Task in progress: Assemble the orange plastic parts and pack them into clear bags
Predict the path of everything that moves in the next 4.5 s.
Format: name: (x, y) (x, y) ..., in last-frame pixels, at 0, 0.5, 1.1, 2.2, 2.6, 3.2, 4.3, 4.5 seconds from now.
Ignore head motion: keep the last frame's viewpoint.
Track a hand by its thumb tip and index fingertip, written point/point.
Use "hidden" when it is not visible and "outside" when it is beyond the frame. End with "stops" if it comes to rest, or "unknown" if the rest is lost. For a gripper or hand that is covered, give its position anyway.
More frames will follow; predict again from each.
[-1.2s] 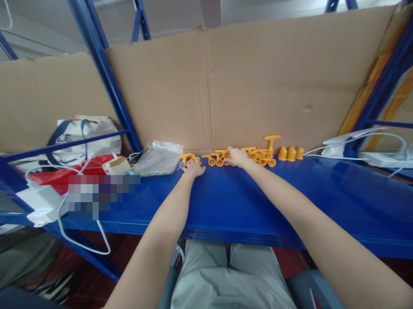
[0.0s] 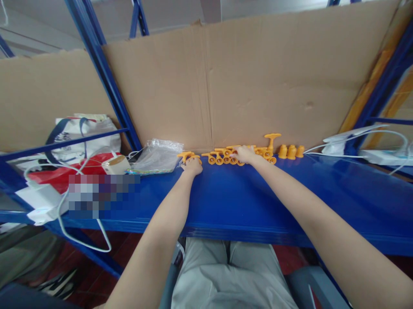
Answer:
orange T-handle with metal screw: hidden (194, 158) (198, 148) (202, 146) (204, 146) (214, 149) (225, 157) (226, 159)
orange plastic corkscrew sleeve: hidden hidden (283, 151) (283, 161) (282, 162) (251, 156) (248, 156) (246, 158)
left hand: (199, 165)/(198, 160) (198, 165)/(197, 159) (197, 154)/(193, 139) (206, 146)/(203, 148) (210, 145)/(206, 150) (218, 147)/(213, 150) (228, 160)/(227, 155) (228, 162)/(227, 158)
right hand: (230, 154)/(233, 154) (231, 153)/(238, 153) (283, 146)/(282, 139) (282, 158)/(283, 155) (279, 161)/(283, 160) (249, 159)/(245, 155) (246, 159)/(240, 155) (245, 160)/(240, 156)

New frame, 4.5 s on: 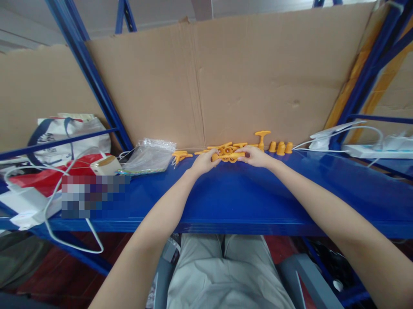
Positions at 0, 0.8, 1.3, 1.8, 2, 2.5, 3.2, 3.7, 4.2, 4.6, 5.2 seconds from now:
right hand: (237, 158)/(232, 154) (238, 157)/(231, 154) (238, 160)/(235, 153) (236, 154)/(238, 157) (236, 151)/(239, 158) (236, 156)/(237, 150) (236, 154)/(237, 154) (234, 156)/(235, 155) (235, 147)/(237, 160) stops

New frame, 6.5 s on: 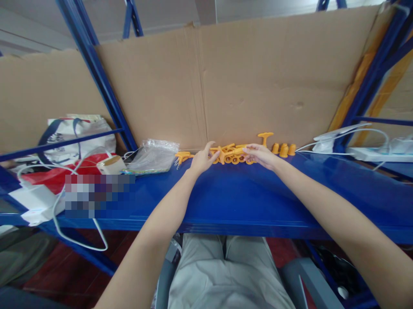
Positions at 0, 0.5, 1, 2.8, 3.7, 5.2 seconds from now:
orange T-handle with metal screw: (223, 156) (219, 135) (214, 148) stops
orange plastic corkscrew sleeve: (238, 152) (234, 136) (221, 152) (216, 154) stops
orange T-handle with metal screw: hidden (185, 154) (188, 156) (197, 170) (198, 171) (209, 170)
left hand: (217, 153)/(214, 145) (191, 164)/(190, 159) (189, 164)/(188, 160) (198, 163)/(197, 164) (198, 163)/(197, 164) (202, 174)/(206, 172)
right hand: (240, 150)/(243, 148) (229, 140)/(232, 133) (217, 153)/(215, 151) (280, 152)/(277, 146) (281, 155)/(279, 144) unknown

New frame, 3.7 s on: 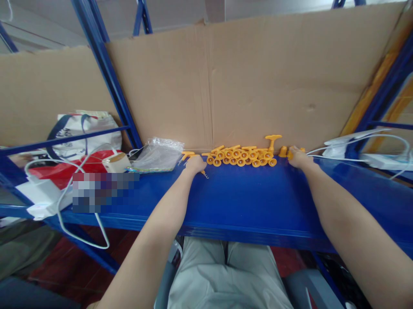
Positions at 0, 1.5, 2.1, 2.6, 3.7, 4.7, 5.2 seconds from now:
orange T-handle with metal screw: (202, 172) (213, 171) (222, 158) (222, 158) (226, 161) stops
orange plastic corkscrew sleeve: (291, 154) hidden (256, 156) (255, 158) (245, 160) stops
left hand: (202, 164)/(201, 165) (206, 174)/(211, 173) (220, 162)/(222, 154) (221, 163)/(222, 155) (226, 165)/(228, 157) stops

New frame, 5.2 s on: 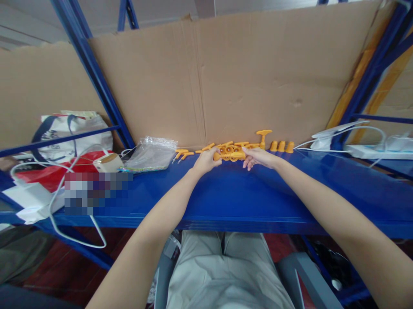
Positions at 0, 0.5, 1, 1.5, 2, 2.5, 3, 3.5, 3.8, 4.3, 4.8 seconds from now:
right hand: (239, 146)/(242, 159) (238, 149)/(240, 159) (237, 154)/(240, 157) (237, 156)/(237, 152) (236, 147)/(242, 158) (236, 152)/(240, 156) (237, 158)/(238, 153) (236, 151)/(239, 158) (236, 148)/(236, 155) (236, 158)/(236, 151) (236, 148)/(240, 157)

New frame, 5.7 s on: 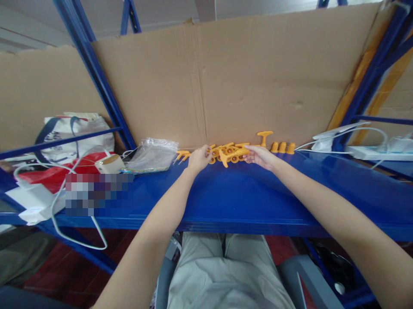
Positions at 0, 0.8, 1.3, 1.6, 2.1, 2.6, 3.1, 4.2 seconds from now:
orange T-handle with metal screw: (223, 158) (224, 158) (226, 140) (216, 131) (206, 145) stops
orange plastic corkscrew sleeve: (241, 153) (242, 152) (245, 140) (232, 133) (211, 150) (211, 154) stops
orange T-handle with metal screw: (185, 157) (185, 156) (191, 165) stops
left hand: (210, 153)/(210, 150) (193, 161)/(191, 160) (202, 160)/(200, 163) (196, 162)/(197, 160) (197, 164)/(199, 162) stops
right hand: (242, 146)/(240, 150) (244, 147)/(242, 150) (240, 140)/(247, 139) (225, 136)/(230, 132) (205, 148)/(205, 143) (204, 155)/(204, 148) (206, 158)/(204, 143) unknown

